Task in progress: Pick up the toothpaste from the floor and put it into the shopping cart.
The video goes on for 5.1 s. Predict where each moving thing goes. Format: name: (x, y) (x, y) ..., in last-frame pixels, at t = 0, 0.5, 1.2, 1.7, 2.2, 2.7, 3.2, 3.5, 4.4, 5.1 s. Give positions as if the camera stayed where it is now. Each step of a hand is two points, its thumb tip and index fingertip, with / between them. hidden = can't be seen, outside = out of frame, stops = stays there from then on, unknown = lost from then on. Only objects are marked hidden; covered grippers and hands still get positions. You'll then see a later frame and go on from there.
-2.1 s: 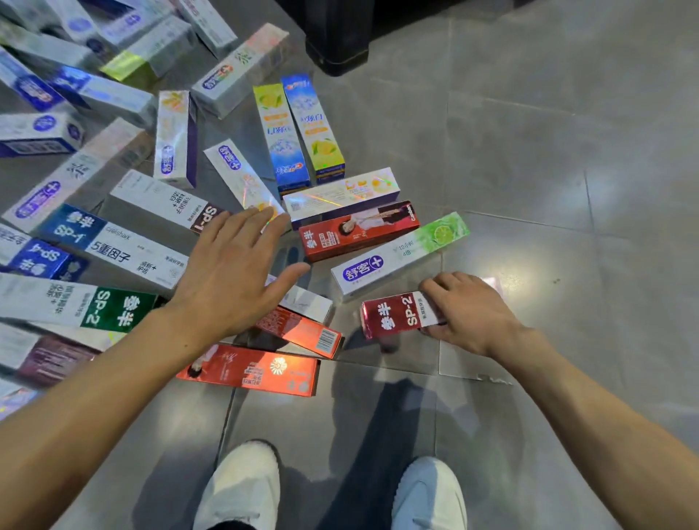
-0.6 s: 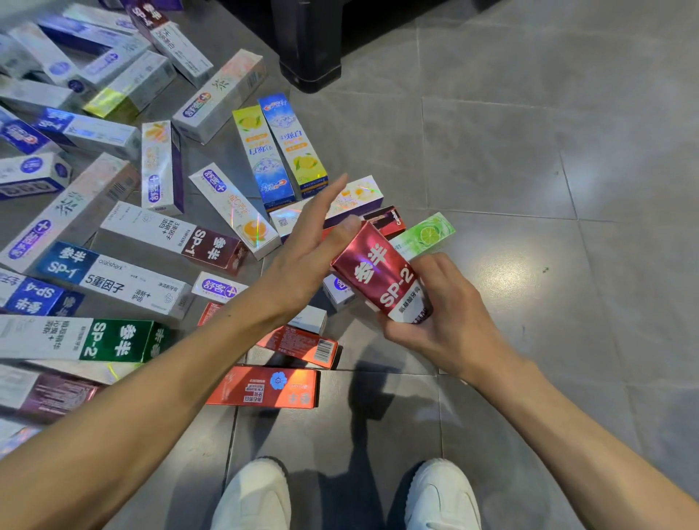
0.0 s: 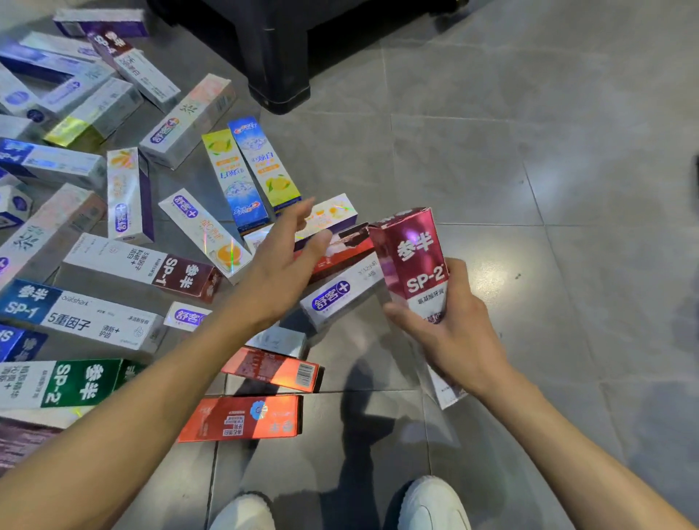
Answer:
dark red and white SP-2 toothpaste box: (422, 304) (467, 306) hidden hidden hidden hidden hidden hidden hidden hidden
lime green and white toothpaste box: (358, 283) (395, 255) hidden hidden hidden hidden hidden hidden hidden hidden
left hand: (328, 229)/(315, 200) (390, 276)/(382, 241) unknown
right hand: (386, 307)/(421, 269) (454, 276)/(483, 254) unknown

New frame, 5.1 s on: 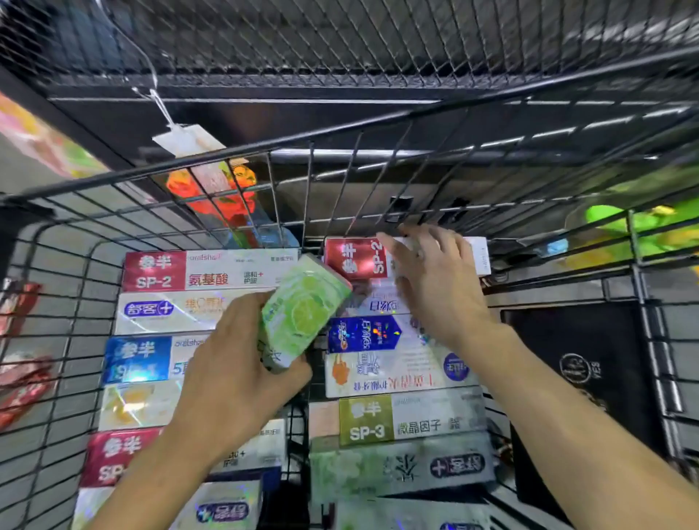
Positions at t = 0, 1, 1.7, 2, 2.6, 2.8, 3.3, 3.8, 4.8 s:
lime green and white toothpaste box: (297, 317) (408, 301) (407, 314) hidden hidden hidden hidden hidden hidden
left hand: (308, 365)/(286, 308) (424, 318)/(416, 269) (281, 307)/(255, 253) outside unknown
right hand: (409, 283)/(390, 238) (500, 291)/(501, 259) (425, 310)/(430, 248) outside unknown

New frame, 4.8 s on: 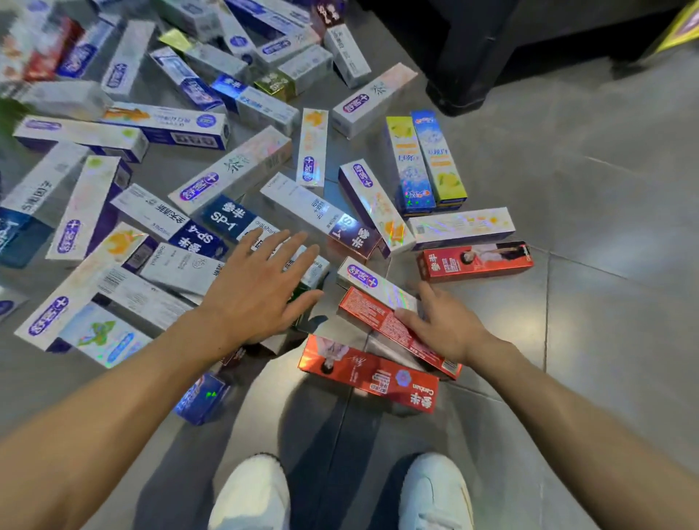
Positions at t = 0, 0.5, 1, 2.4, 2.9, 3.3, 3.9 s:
white toothpaste box with purple logo: (393, 293) (395, 285) (497, 258) hidden hidden hidden hidden
left hand: (317, 289)/(300, 253) (306, 281)/(290, 244) (409, 347)/(410, 307) unknown
right hand: (396, 311)/(407, 291) (393, 305)/(403, 284) (511, 273)/(510, 248) unknown

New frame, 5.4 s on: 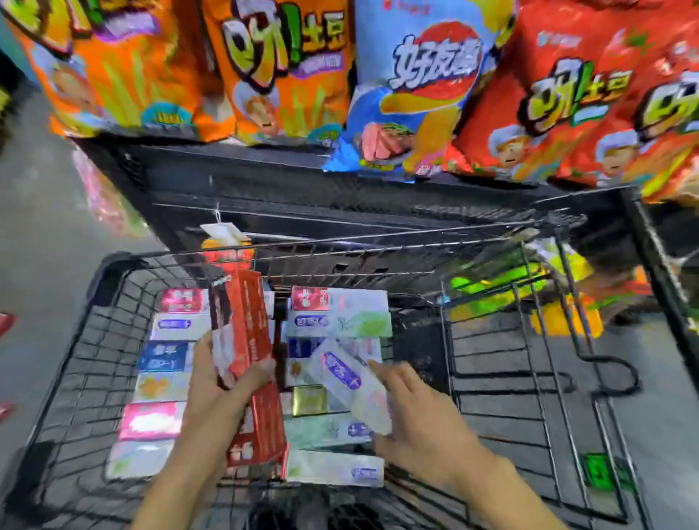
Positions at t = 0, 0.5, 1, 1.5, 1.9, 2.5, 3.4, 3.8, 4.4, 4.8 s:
white toothpaste box with purple logo: (352, 385) (333, 365) (343, 347) (330, 344) (327, 340) (327, 340) hidden hidden hidden hidden
orange-red Canban toothpaste box: (248, 366) (269, 347) (312, 358) (331, 381) (345, 376) (337, 384) hidden hidden hidden hidden
left hand: (276, 359)/(245, 327) (275, 349)/(261, 328) (310, 391)/(303, 359) (322, 402)/(327, 366) (344, 386)/(344, 359) (260, 354)/(240, 325) unknown
right hand: (368, 429)/(361, 357) (357, 388)/(345, 359) (356, 366)/(357, 331) (356, 350)/(354, 314) (356, 349)/(354, 314) (317, 343)/(324, 314) unknown

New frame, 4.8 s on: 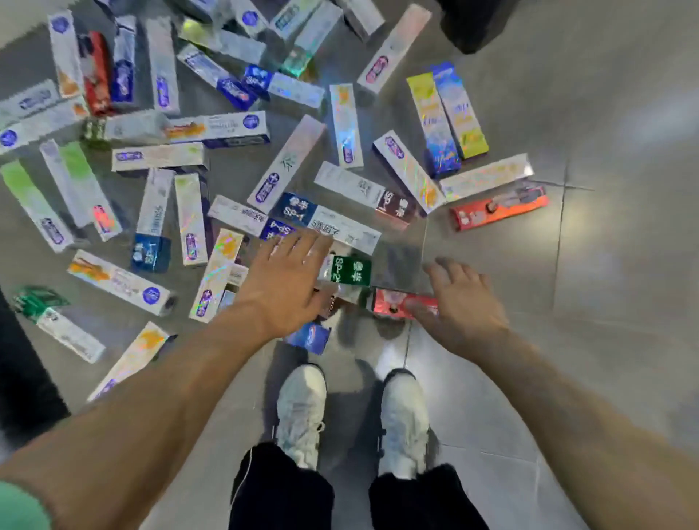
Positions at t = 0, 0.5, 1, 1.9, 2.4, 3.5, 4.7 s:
dark green and white SP-2 toothpaste box: (311, 266) (313, 265) (362, 213) hidden hidden hidden hidden
orange-red Canban toothpaste box: (415, 306) (422, 309) (423, 267) hidden hidden hidden hidden
left hand: (331, 287)/(321, 243) (359, 288)/(347, 253) (396, 208)/(361, 192) unknown
right hand: (409, 296)/(424, 262) (403, 318)/(406, 283) (406, 247)/(428, 244) unknown

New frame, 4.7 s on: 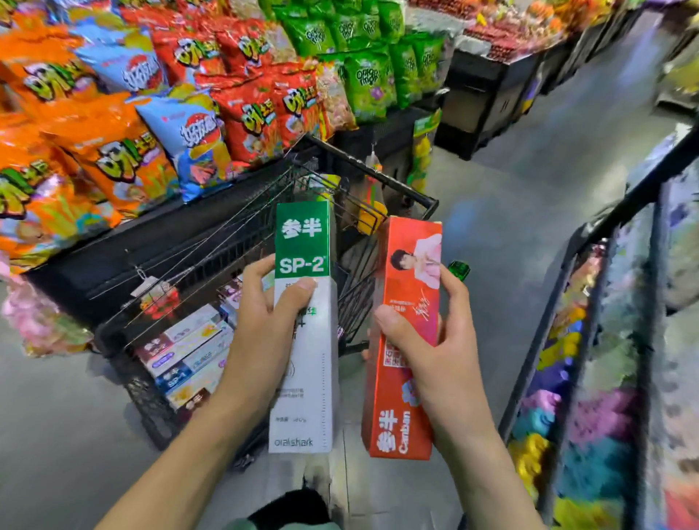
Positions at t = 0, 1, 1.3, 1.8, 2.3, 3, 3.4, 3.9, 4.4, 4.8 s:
dark green and white SP-2 toothpaste box: (304, 327) (317, 209) (294, 238) (289, 294) (293, 309) (290, 312) (285, 300) stops
orange-red Canban toothpaste box: (405, 337) (365, 179) (332, 203) (311, 240) (312, 244) (307, 246) (299, 273) (309, 321) (308, 319) (309, 313)
left hand: (307, 284)/(297, 261) (303, 210)/(283, 202) (283, 239)/(270, 231) (308, 290)/(280, 289) (307, 317)/(290, 298) (304, 315)/(292, 300) (254, 301)/(228, 292) (264, 318)/(240, 310) (267, 315)/(243, 316) (246, 321)/(221, 326)
right hand: (380, 317)/(419, 267) (348, 201)/(343, 175) (318, 223)/(314, 199) (304, 253)/(305, 235) (304, 253)/(306, 242) (301, 260)/(301, 240) (300, 285)/(290, 278) (325, 330)/(304, 325) (323, 329)/(309, 319) (290, 305)/(276, 296)

